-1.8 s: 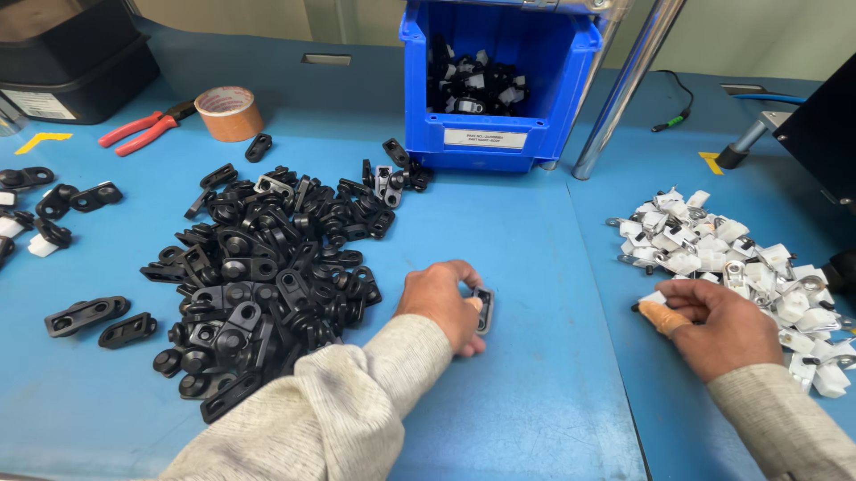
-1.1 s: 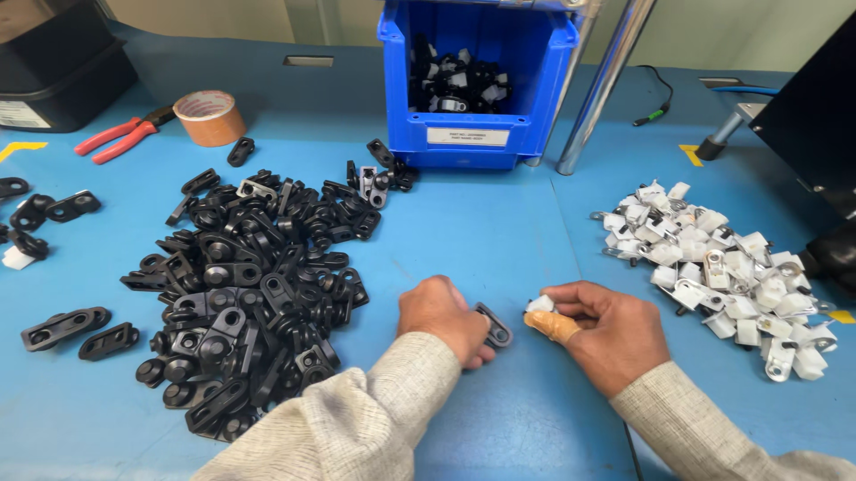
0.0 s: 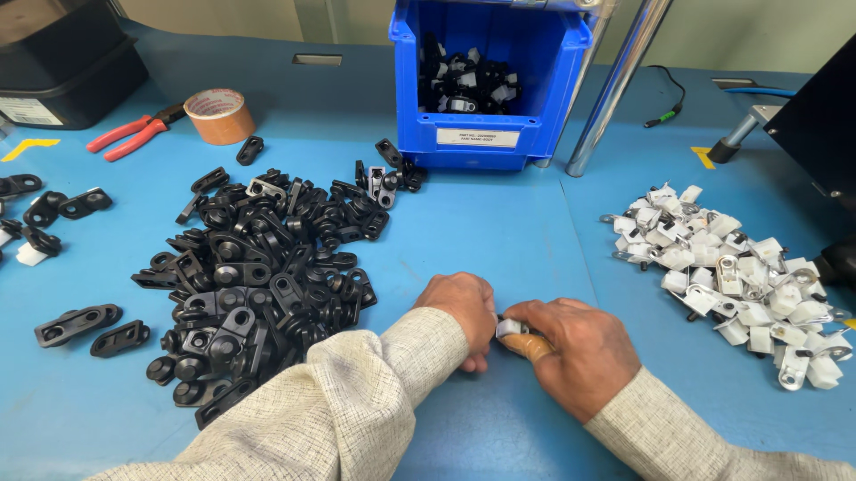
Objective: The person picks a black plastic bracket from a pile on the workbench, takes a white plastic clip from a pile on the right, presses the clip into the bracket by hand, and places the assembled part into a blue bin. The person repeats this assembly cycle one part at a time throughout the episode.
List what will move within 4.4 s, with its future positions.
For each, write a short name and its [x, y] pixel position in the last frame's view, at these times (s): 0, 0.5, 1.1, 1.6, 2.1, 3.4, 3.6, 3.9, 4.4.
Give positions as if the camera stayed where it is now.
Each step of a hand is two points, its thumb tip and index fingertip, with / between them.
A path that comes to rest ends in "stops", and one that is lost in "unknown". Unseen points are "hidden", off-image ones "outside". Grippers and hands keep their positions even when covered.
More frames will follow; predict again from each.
black plastic bracket: [515, 329] [497, 320] [508, 345] [491, 318] [502, 333] [477, 316] [485, 320] [490, 332] [496, 324]
white clip with metal tab: [508, 327] [510, 314] [508, 310] [504, 308] [501, 309] [485, 321] [486, 328] [491, 336] [492, 332]
left hand: [486, 317]/[490, 330] [512, 343]/[487, 349] [489, 309]/[488, 325] [497, 343]/[483, 347] [488, 320]/[479, 325] [494, 341]/[476, 302] [500, 353]/[492, 309] [505, 358]/[493, 317] [501, 353]/[493, 317]
right hand: [535, 341]/[508, 311] [518, 323]/[509, 297] [513, 318]/[504, 296] [519, 324]/[500, 293] [505, 321]/[500, 296] [509, 324]/[501, 325] [505, 332]/[505, 333] [510, 328]/[506, 335] [518, 362]/[512, 341]

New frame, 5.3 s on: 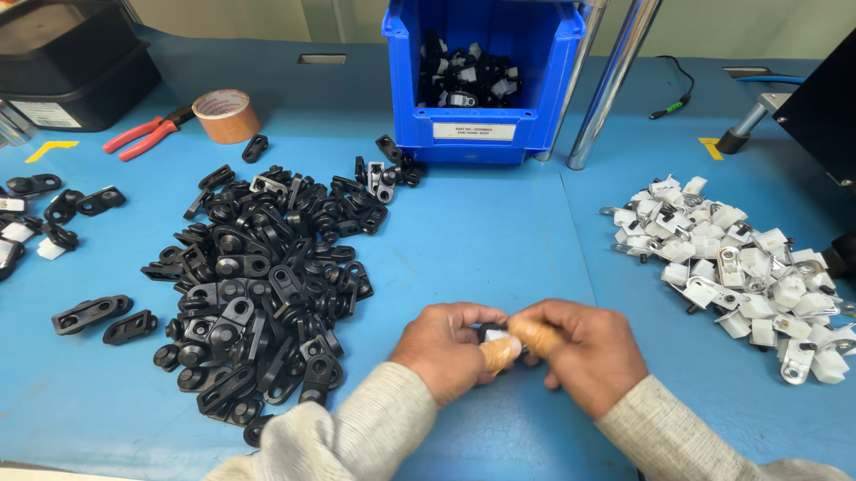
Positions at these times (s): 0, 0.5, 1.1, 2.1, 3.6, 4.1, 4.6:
black plastic bracket: [487, 330] [505, 325] [503, 337] [509, 319] [510, 312] [512, 311] [525, 323]
white clip with metal tab: [496, 335] [507, 338] [514, 345] [514, 323] [512, 316] [514, 315] [532, 324]
left hand: [515, 352]/[506, 325] [523, 344]/[506, 327] [528, 353]/[508, 341] [520, 336]/[507, 331] [512, 325]/[517, 333] [518, 326]/[514, 334] [539, 335]/[525, 339]
right hand: [521, 327]/[514, 326] [529, 316]/[521, 324] [523, 314]/[516, 317] [536, 307]/[524, 320] [528, 330]/[527, 333] [540, 363]/[530, 347] [546, 304]/[541, 312]

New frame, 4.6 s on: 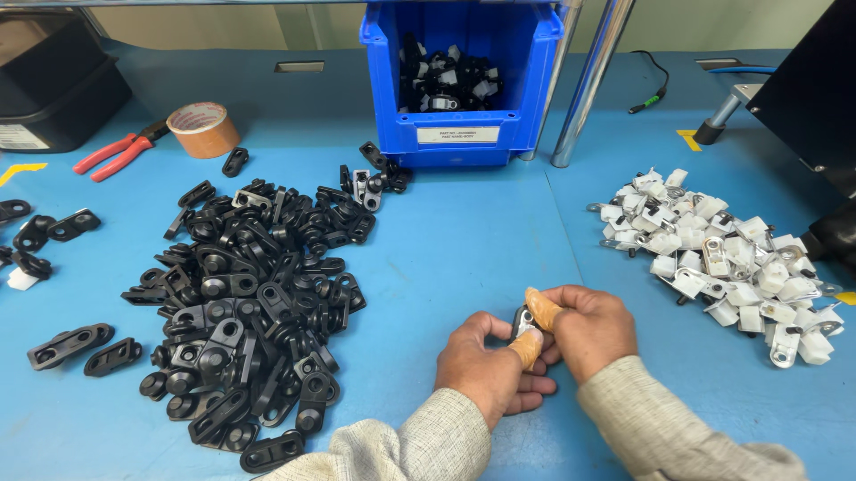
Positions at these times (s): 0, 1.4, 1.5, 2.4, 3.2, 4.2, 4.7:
black plastic bracket: [519, 322] [483, 80] hidden hidden hidden hidden hidden
white clip with metal tab: [526, 323] [469, 92] hidden hidden hidden hidden hidden
black plastic bracket: hidden hidden hidden hidden [503, 333] [522, 371] [521, 371]
white clip with metal tab: [722, 313] [722, 313] [722, 313] [722, 313] [654, 306] [616, 293] [626, 290]
left hand: [534, 334]/[519, 338] [453, 330]/[440, 308] [436, 323]/[426, 305] [390, 300]/[371, 285] [496, 335]/[491, 327] [518, 366]/[504, 356] [505, 371]/[495, 352]
right hand: [538, 302]/[534, 310] [536, 136]/[542, 107] [527, 190]/[529, 161] [612, 344]/[615, 318] [655, 325]/[658, 300] [620, 304]/[636, 278] [635, 279]/[641, 247]

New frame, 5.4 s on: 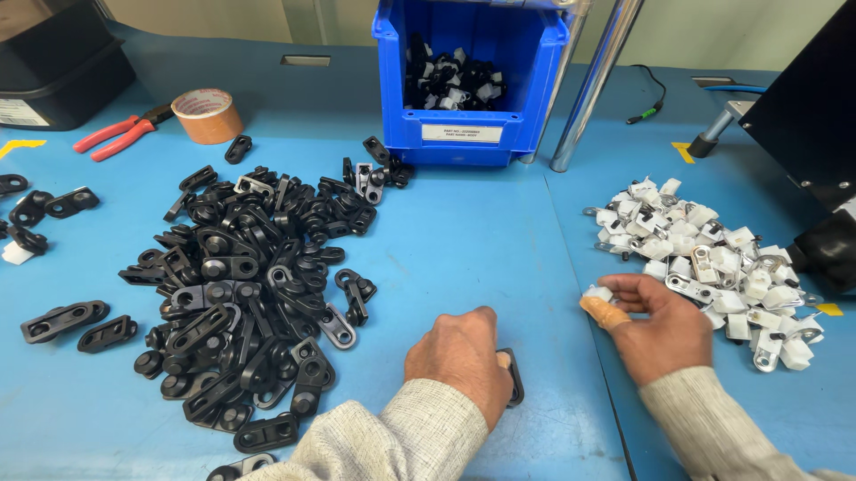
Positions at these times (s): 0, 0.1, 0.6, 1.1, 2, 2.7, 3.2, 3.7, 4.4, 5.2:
black plastic bracket: [512, 377] [511, 377] [523, 359] [520, 352] [503, 332] [510, 343] [496, 320] [491, 328] stops
white clip with metal tab: [598, 294] [584, 294] [545, 311] [528, 330] [515, 323] [512, 314] [511, 314] [509, 322] [494, 344] [495, 340]
left hand: [503, 366]/[485, 361] [503, 365]/[485, 360] [507, 339]/[494, 346] [500, 346]/[489, 360] [515, 358]/[493, 364] [499, 324]/[493, 328] [510, 338]/[501, 311] [517, 362]/[496, 308] [501, 363]/[495, 325] [504, 353]/[493, 323]
right hand: [588, 305]/[604, 285] [578, 310]/[591, 279] [536, 326]/[554, 293] [529, 350]/[540, 312] [517, 332]/[515, 314] [510, 327]/[508, 295] [521, 326]/[510, 291] [506, 332]/[505, 315] [526, 344]/[513, 338] [533, 349]/[517, 345]

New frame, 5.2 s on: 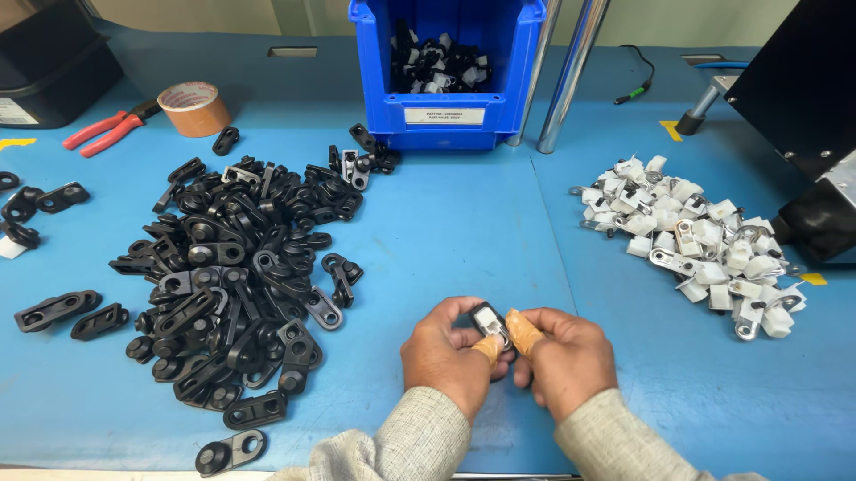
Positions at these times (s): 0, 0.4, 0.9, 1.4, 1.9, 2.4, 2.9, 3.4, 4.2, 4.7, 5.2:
black plastic bracket: [484, 318] [480, 314] [475, 323] [470, 323] [465, 298] [463, 302] [477, 298] [490, 290] [481, 294] [508, 319] [498, 314]
white clip with metal tab: [488, 323] [486, 321] [484, 322] [480, 326] [466, 302] [467, 305] [481, 300] [494, 295] [482, 297] [515, 323] [506, 319]
left hand: [496, 336]/[485, 307] [497, 332]/[482, 306] [494, 338]/[476, 319] [490, 337]/[476, 318] [463, 321]/[462, 313] [471, 316]/[460, 318] [486, 310]/[475, 311] [494, 306]/[486, 307] [480, 301]/[485, 311] [515, 329]/[506, 327] [504, 322]/[495, 322]
right hand: [526, 332]/[511, 328] [518, 335]/[509, 334] [506, 320]/[502, 323] [496, 305]/[491, 305] [484, 273]/[484, 301] [481, 271]/[477, 292] [507, 282]/[491, 283] [519, 288]/[510, 294] [502, 336]/[495, 314] [533, 301]/[526, 298] [522, 301]/[522, 310]

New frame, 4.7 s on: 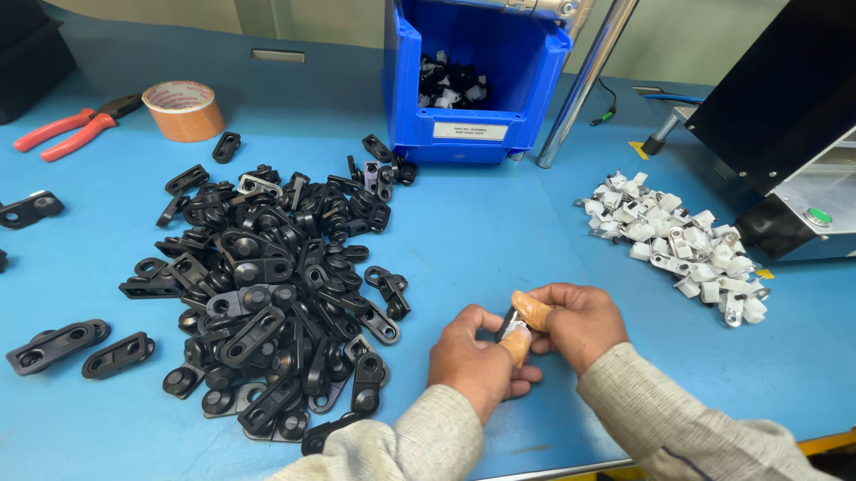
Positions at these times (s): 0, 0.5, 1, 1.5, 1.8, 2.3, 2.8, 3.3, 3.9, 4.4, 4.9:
black plastic bracket: [508, 323] [498, 319] [486, 308] [489, 308] [493, 310] [504, 320] [493, 327] hidden hidden hidden hidden
white clip with metal tab: [515, 327] [507, 324] [490, 311] [493, 313] [497, 314] [512, 325] [507, 324] hidden hidden hidden hidden
black plastic bracket: hidden hidden hidden hidden hidden hidden hidden hidden [378, 317] [474, 313] [473, 345]
white clip with metal tab: [733, 307] [733, 307] [733, 307] [733, 307] [733, 307] [733, 307] [733, 307] [733, 307] [733, 307] [696, 312] [671, 344]
left hand: [522, 333]/[509, 331] [511, 326]/[499, 328] [498, 315]/[490, 322] [498, 319]/[491, 323] [504, 319]/[495, 322] [515, 336]/[498, 320] [504, 351]/[492, 329] [386, 283]/[383, 265] [380, 310]/[390, 297] [472, 329]/[469, 310] [466, 331]/[458, 299]
right hand: [528, 305]/[519, 302] [518, 306]/[516, 315] [505, 307]/[493, 301] [510, 315]/[508, 318] [517, 313]/[507, 312] [529, 317]/[517, 296] [531, 324]/[515, 317] [517, 253]/[506, 244] [566, 339]/[552, 333] [707, 336]/[713, 306] [674, 353]/[672, 330]

